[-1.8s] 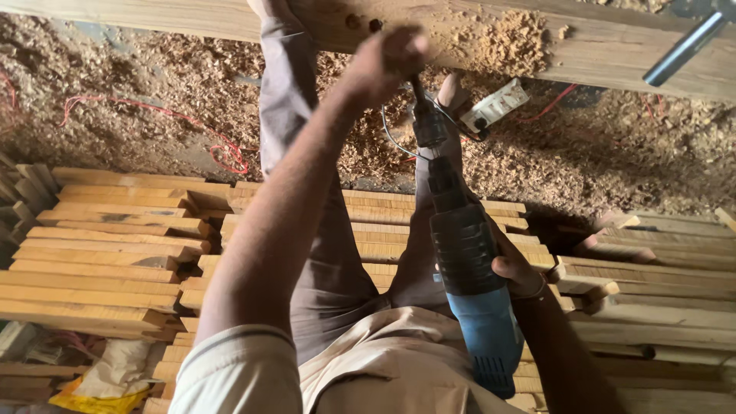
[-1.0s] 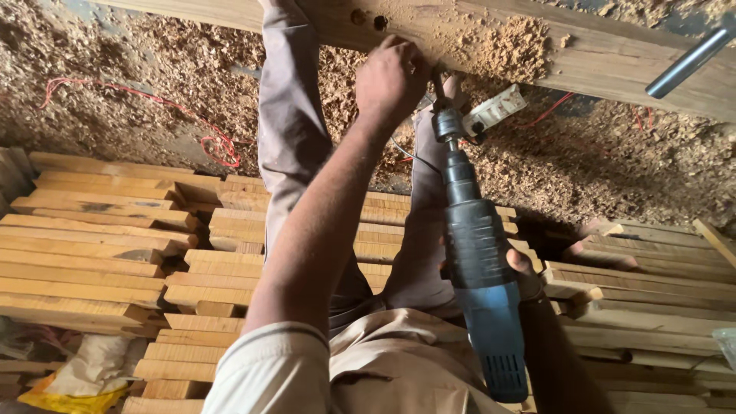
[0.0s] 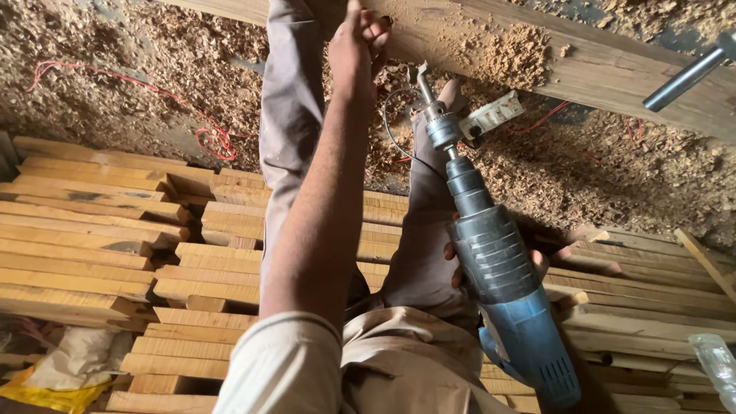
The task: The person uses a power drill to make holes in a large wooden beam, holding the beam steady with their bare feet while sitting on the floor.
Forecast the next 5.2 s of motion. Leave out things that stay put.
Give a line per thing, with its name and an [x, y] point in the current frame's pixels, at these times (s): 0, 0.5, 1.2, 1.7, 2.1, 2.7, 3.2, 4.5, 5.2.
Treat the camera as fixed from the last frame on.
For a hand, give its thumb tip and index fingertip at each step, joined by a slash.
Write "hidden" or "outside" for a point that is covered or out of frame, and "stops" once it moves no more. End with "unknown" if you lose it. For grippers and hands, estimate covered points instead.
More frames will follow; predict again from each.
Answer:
blue and black power drill: [504, 283] [502, 281] [494, 277] [407, 143] [381, 142] [366, 124] [389, 105] stops
left hand: [373, 16]/[388, 20] [393, 21]/[402, 49] [381, 27]/[384, 55] [415, 175]/[382, 156] [380, 176]/[356, 146] [352, 147]/[340, 121] [385, 116]/[364, 101] [389, 117]/[371, 142] [396, 117]/[362, 141]
right hand: [541, 254]/[458, 217] [542, 251]/[457, 215] [529, 245]/[453, 218] [422, 115]/[402, 122] [377, 120]/[389, 105] [361, 205]/[374, 167] [391, 168]/[406, 161] stops

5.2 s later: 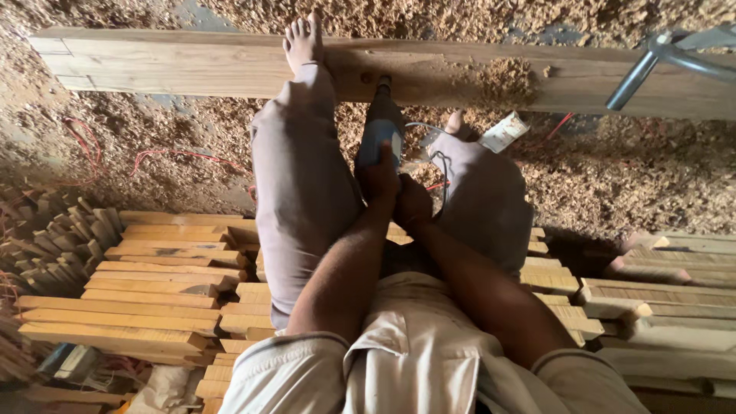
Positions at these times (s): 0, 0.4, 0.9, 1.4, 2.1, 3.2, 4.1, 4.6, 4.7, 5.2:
left hand: [386, 145]/[363, 171] [382, 145]/[362, 156] [381, 146]/[358, 162] [382, 150]/[356, 160] [391, 151]/[359, 134] [377, 148]/[362, 167] [376, 148]/[364, 176] [376, 147]/[365, 180] [375, 147]/[366, 181] [375, 149]/[363, 187]

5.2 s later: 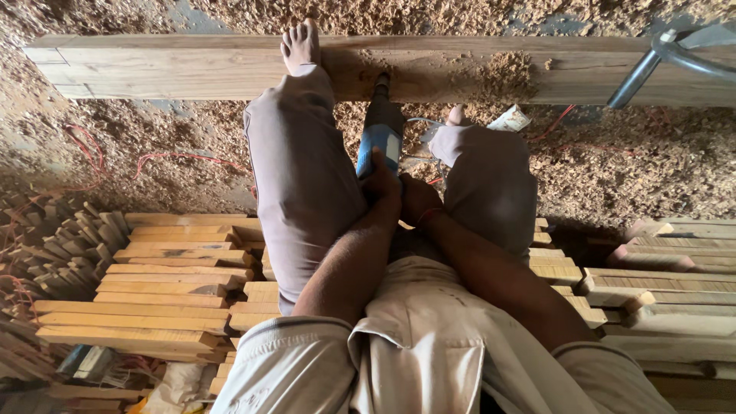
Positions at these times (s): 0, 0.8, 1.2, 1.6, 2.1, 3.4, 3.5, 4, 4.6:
left hand: [378, 150]/[367, 187] [385, 150]/[363, 172] [397, 152]/[366, 135] [392, 137]/[364, 130] [380, 149]/[361, 163] [379, 151]/[363, 169] [379, 152]/[362, 170] [379, 156]/[359, 171] [382, 157]/[357, 167]

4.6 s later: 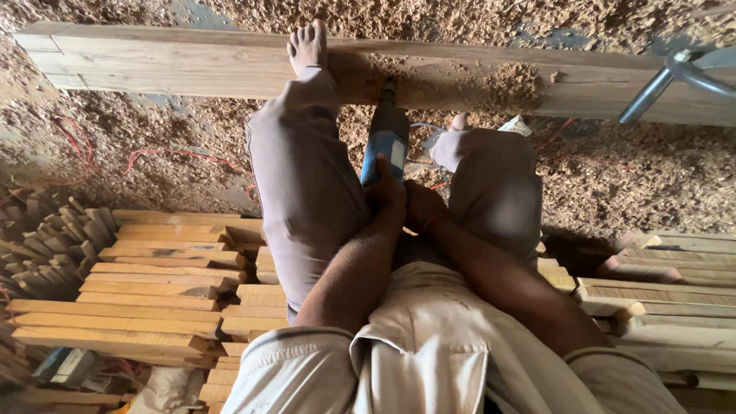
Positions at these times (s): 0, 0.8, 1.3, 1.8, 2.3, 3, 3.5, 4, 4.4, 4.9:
left hand: [390, 158]/[363, 167] [402, 157]/[370, 140] [386, 146]/[365, 149] [382, 154]/[372, 184] [382, 152]/[378, 186] [384, 160]/[366, 153] [384, 148]/[365, 152] [382, 157]/[370, 176] [383, 156]/[374, 181] [383, 148]/[369, 173]

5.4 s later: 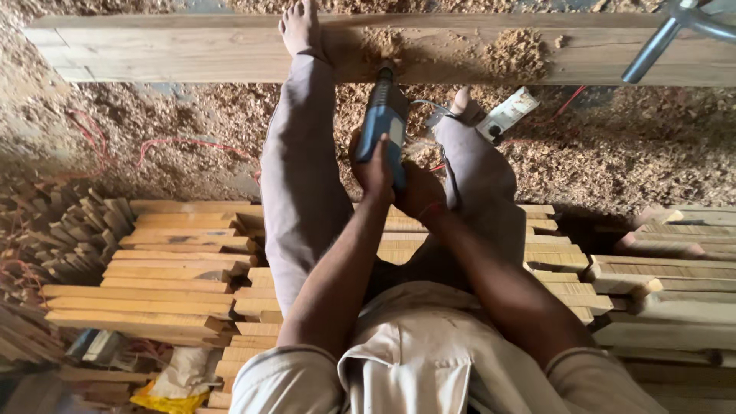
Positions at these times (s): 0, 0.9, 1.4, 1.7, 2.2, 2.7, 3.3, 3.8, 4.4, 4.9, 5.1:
blue and black power drill: [383, 121] [382, 124] [379, 127] [380, 127] [376, 126] [373, 123] [372, 127] [370, 125] [371, 129] [484, 182] [583, 209]
left hand: [384, 138]/[360, 133] [378, 141]/[361, 143] [374, 140]/[360, 141] [376, 141]/[360, 144] [375, 138]/[355, 135] [374, 137]/[353, 132] [372, 145]/[355, 146] [369, 144]/[363, 143] [373, 143]/[352, 139] [308, 219]/[298, 201] [311, 273]/[302, 258]
right hand: [388, 189]/[401, 176] [387, 190]/[401, 177] [388, 192]/[402, 177] [392, 190]/[404, 176] [387, 184]/[402, 171] [382, 189]/[397, 174] [382, 193]/[396, 179] [385, 192]/[399, 177] [389, 196]/[400, 179] [493, 250]/[506, 241] [572, 269]/[586, 259]

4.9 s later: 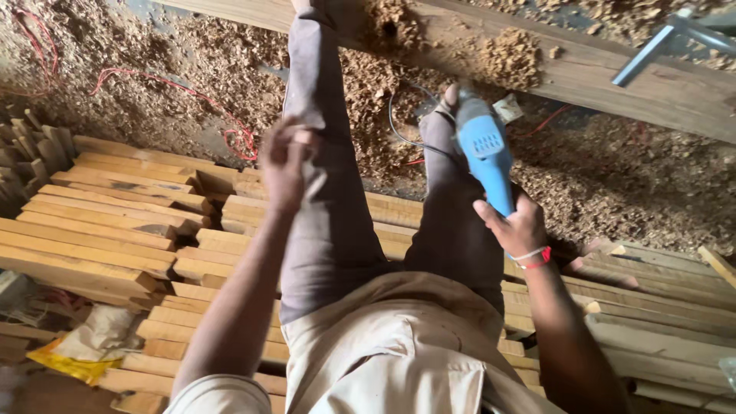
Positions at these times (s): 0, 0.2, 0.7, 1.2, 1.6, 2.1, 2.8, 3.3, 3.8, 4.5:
blue and black power drill: [481, 138] [564, 177] [526, 180] [453, 104] [483, 96] [491, 104] [496, 130] [489, 146] [487, 144] [497, 138]
left hand: [306, 138]/[298, 120] [298, 196]/[290, 182] [346, 141]/[336, 124] [355, 75]/[355, 73] [348, 70]/[347, 68] [355, 69]/[353, 66] [365, 66]/[364, 62] [367, 64]/[370, 70] [367, 73]/[368, 73] [368, 72]/[369, 76]
right hand: [478, 203]/[490, 200] [545, 233]/[558, 228] [519, 233]/[531, 231] [478, 163]/[470, 151] [522, 143]/[499, 150] [534, 158]/[505, 161] [534, 181]/[508, 183] [527, 202]/[508, 193] [523, 201]/[503, 191] [535, 191]/[511, 191]

